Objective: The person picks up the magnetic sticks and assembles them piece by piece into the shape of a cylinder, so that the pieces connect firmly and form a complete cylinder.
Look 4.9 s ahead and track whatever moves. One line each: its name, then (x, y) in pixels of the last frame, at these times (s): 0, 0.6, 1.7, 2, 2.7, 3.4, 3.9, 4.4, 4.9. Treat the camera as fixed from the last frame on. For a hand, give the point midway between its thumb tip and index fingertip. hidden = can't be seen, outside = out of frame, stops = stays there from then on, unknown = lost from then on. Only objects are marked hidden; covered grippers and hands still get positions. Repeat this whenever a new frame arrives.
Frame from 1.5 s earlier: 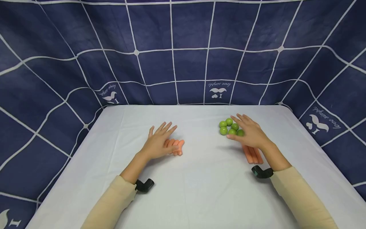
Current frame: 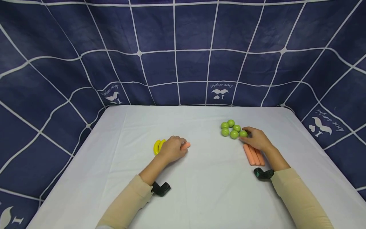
pink curved magnetic stick: (185, 147) (189, 148) (195, 144) (196, 143) (199, 141) (203, 140) stops
green magnetic ball: (243, 134) (244, 134) (242, 133) (238, 134) (226, 136) (217, 139) (216, 142) stops
left hand: (184, 148) (187, 151) (195, 146) (196, 145) (198, 143) (203, 142) (205, 142) (205, 140) (200, 139)
right hand: (241, 134) (242, 134) (240, 133) (235, 133) (223, 136) (213, 140) stops

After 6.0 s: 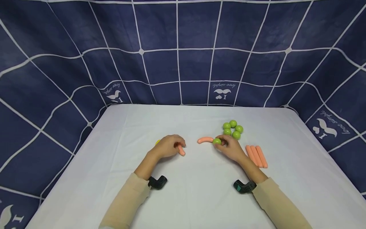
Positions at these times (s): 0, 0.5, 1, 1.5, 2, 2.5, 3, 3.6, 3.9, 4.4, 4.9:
pink curved magnetic stick: (181, 149) (188, 149) (198, 151) (208, 152) (212, 152) (213, 152) (213, 152) (213, 152) (213, 152) (213, 152) (214, 156)
left hand: (179, 148) (185, 151) (195, 154) (206, 157) (211, 157) (213, 156) (213, 155) (212, 155) (212, 155) (212, 152) (204, 144)

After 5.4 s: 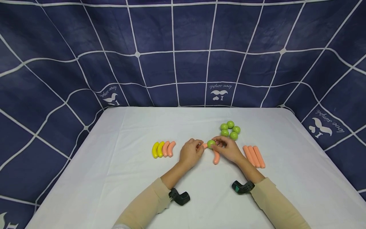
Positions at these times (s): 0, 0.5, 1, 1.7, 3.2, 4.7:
pink curved magnetic stick: (204, 147) (206, 155) (210, 161) (213, 160) (206, 160) (205, 160)
pink curved magnetic stick: (217, 156) (222, 154) (218, 147) (216, 145) (208, 144) (205, 144)
green magnetic ball: (211, 144) (210, 144) (207, 147) (206, 149) (197, 151) (194, 149)
right hand: (211, 144) (211, 144) (208, 147) (211, 146) (212, 146) (238, 124)

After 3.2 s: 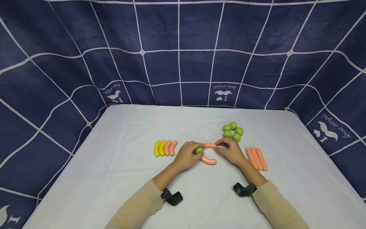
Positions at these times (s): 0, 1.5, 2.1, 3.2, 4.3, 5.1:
green magnetic ball: (239, 131) (239, 131) (239, 130) (241, 129) (222, 140) (218, 147)
right hand: (214, 147) (242, 126) (240, 129) (242, 128) (221, 141) (216, 148)

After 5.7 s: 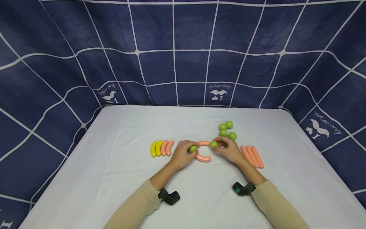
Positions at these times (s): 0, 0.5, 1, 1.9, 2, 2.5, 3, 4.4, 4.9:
green magnetic ball: (232, 136) (232, 136) (232, 136) (233, 136) (233, 136) (233, 136) (233, 138) (215, 155) (215, 156)
right hand: (212, 145) (212, 144) (212, 143) (231, 135) (232, 135) (233, 137) (232, 139) (213, 157) (213, 158)

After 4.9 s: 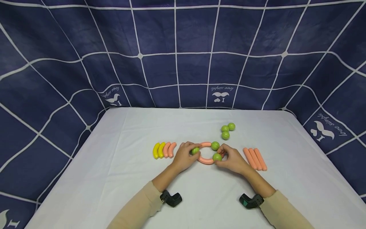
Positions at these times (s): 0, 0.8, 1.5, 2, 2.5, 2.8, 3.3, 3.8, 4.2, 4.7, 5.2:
pink curved magnetic stick: (206, 161) (204, 164) (202, 165) (201, 165) (200, 166) (198, 166) (197, 166) (199, 160) (202, 152) (206, 146) (207, 145)
pink curved magnetic stick: (205, 144) (205, 144) (206, 145) (209, 148) (212, 150) (212, 152) (219, 162) (220, 164) (220, 162) stops
green magnetic ball: (196, 151) (195, 151) (195, 151) (197, 150) (200, 151) (202, 151) (207, 154) (208, 154) (212, 149) (216, 147) (218, 148)
green magnetic ball: (215, 146) (215, 146) (216, 148) (219, 153) (222, 158) (223, 162) (222, 175) (222, 176) (216, 172) (211, 168) (207, 166)
green magnetic ball: (217, 158) (216, 163) (214, 165) (212, 169) (209, 172) (206, 174) (199, 175) (199, 175) (197, 163) (196, 156) (196, 149)
left hand: (199, 151) (200, 151) (198, 151) (197, 152) (200, 152) (203, 152) (208, 156) (202, 159) (200, 155) (207, 161) (213, 169)
right hand: (215, 160) (213, 164) (220, 154) (221, 152) (217, 151) (213, 153) (207, 156) (204, 157) (209, 150) (213, 147) (214, 149)

